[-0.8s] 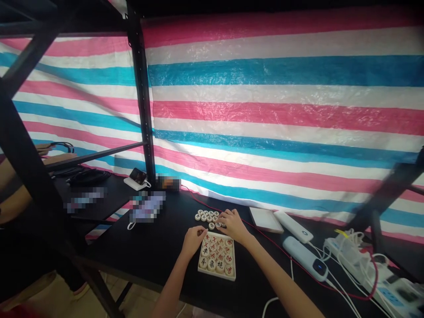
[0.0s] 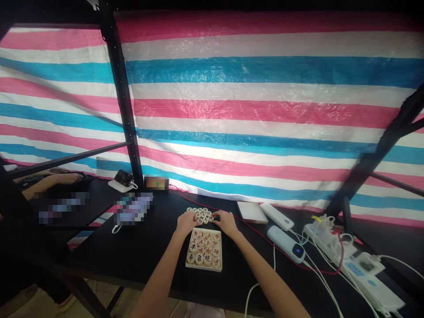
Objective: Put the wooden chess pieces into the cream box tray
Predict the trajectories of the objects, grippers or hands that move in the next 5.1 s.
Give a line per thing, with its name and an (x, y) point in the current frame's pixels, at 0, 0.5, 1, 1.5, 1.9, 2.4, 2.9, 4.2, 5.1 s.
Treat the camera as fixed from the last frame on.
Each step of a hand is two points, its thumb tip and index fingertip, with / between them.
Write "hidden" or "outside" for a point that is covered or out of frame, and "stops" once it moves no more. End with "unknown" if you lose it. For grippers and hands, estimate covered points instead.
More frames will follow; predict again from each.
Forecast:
round wooden chess piece, black character: (207, 259) (208, 258) (212, 234) (199, 219) (201, 221) (201, 222) hidden hidden hidden
round wooden chess piece, black character: (199, 258) (199, 258) (207, 234) (195, 220) (195, 221) (195, 221) hidden hidden hidden
round wooden chess piece, black character: (193, 246) (193, 246) (193, 246) (193, 246) (193, 246) (193, 246) (197, 220) (195, 222) hidden
round wooden chess piece, black character: (191, 257) (191, 257) (191, 257) (191, 257) (191, 257) (191, 257) (191, 257) (191, 253) (186, 220)
left hand: (201, 222)/(196, 223) (194, 226)/(193, 230) (189, 234)/(190, 234) stops
right hand: (215, 220)/(212, 216) (209, 259)/(206, 250) (202, 241)/(200, 237) (194, 222)/(196, 221) (194, 226)/(195, 225) (195, 268)/(196, 263) (192, 223)/(192, 221) (189, 256)/(192, 254) (186, 223)/(183, 224)

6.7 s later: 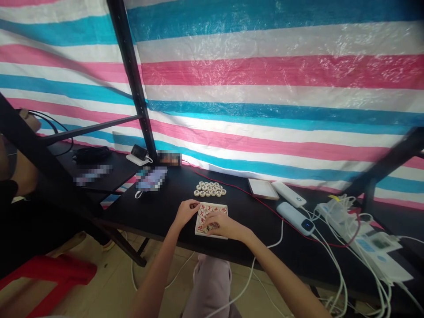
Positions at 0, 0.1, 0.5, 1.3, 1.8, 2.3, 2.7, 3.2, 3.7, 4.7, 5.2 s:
round wooden chess piece, black character: (209, 228) (212, 225) (226, 196) (229, 199) (226, 195) (225, 196) (226, 197) (226, 195) (226, 196) hidden hidden
round wooden chess piece, red character: hidden hidden hidden hidden hidden hidden hidden (223, 209) (222, 209) (223, 202) (220, 199)
right hand: (207, 235)/(201, 231) (210, 228)/(205, 223) (227, 198)/(227, 198) (229, 200)/(228, 201) (228, 198)/(226, 193) (228, 199)/(227, 193) (228, 199)/(227, 199) (227, 197)/(227, 197) (222, 214)/(219, 214) (222, 205)/(223, 201) (223, 201)/(218, 198)

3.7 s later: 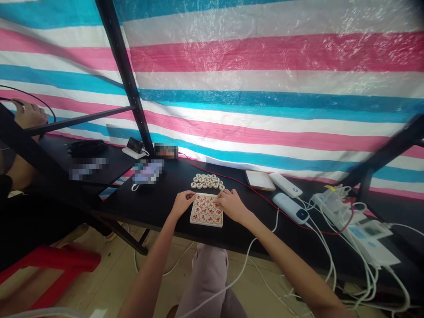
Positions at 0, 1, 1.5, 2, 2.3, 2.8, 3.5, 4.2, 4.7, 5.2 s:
round wooden chess piece, red character: (218, 201) (219, 193) (217, 190) (218, 187) hidden hidden hidden hidden hidden hidden
round wooden chess piece, red character: hidden hidden hidden (211, 201) (211, 201) (211, 198) (215, 187) (211, 187) (214, 187) (215, 188)
right hand: (218, 205)/(215, 205) (218, 197)/(219, 193) (219, 193)/(215, 190) (218, 192)/(215, 190) (216, 199)/(212, 195) (213, 201)/(210, 199) (216, 191)/(213, 189) (210, 193)/(207, 190) (213, 192)/(209, 186) (218, 190)/(213, 181)

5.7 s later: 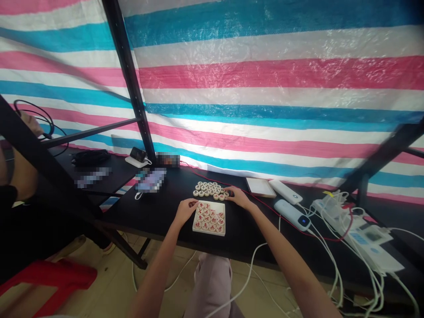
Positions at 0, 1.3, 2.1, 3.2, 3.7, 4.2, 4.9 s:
round wooden chess piece, red character: (227, 194) (225, 195) (216, 194) hidden hidden hidden hidden
round wooden chess piece, red character: hidden (220, 216) (220, 216) (220, 212) (216, 190) (211, 191) hidden
right hand: (225, 199)/(222, 190) (224, 197)/(223, 193) (214, 198)/(215, 197) (218, 215)/(219, 214) (215, 194)/(213, 192) (211, 197)/(208, 196) (215, 214)/(210, 212)

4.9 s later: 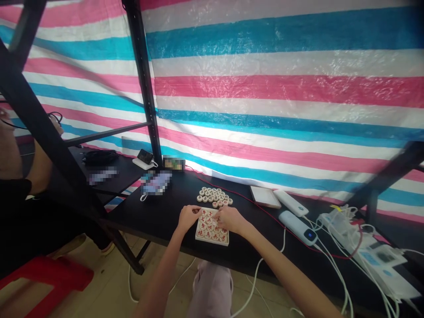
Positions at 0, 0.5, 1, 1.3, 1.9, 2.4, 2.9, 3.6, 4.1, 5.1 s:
cream box tray: (213, 226) (213, 226) (213, 226) (213, 226) (201, 227) (185, 220) stops
round wooden chess piece, red character: (215, 218) (209, 201) hidden hidden hidden hidden hidden hidden hidden hidden
round wooden chess piece, red character: hidden hidden (209, 211) (211, 212) (208, 211) (205, 200) (205, 202) (211, 204) hidden hidden
round wooden chess piece, red character: hidden hidden hidden hidden hidden hidden hidden (185, 213) (202, 199) (201, 201)
left hand: (202, 210)/(203, 209) (202, 210)/(203, 210) (202, 210)/(203, 210) (203, 210)/(204, 209) (192, 211)/(193, 210) (177, 206)/(178, 206) (177, 207)/(177, 206) (177, 206)/(177, 205) stops
right hand: (219, 220)/(215, 217) (207, 203)/(208, 202) (209, 212)/(209, 209) (212, 217)/(211, 213) (208, 223)/(207, 217) (205, 201)/(205, 199) (205, 203)/(207, 204) (181, 216)/(183, 213) (200, 201)/(198, 198) (201, 203)/(201, 204)

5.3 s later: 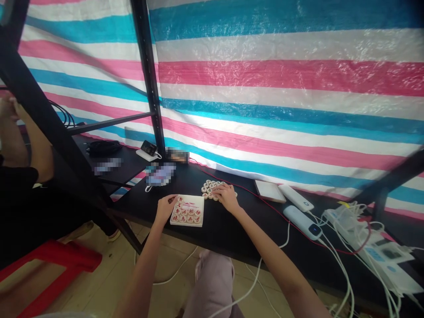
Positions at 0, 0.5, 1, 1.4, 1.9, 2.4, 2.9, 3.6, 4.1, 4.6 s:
round wooden chess piece, red character: hidden hidden (180, 200) (185, 201) (189, 200) (206, 202) (204, 198) hidden hidden hidden
round wooden chess piece, red character: hidden hidden hidden hidden hidden hidden hidden (202, 196) (210, 202) (203, 196)
right hand: (213, 194)/(211, 194) (218, 199)/(217, 194) (221, 198)/(218, 192) (188, 205)/(186, 199) (191, 202)/(192, 203) (208, 204)/(208, 206) (205, 200)/(201, 199) (201, 199)/(200, 195) (213, 206)/(213, 205) (203, 201)/(196, 198)

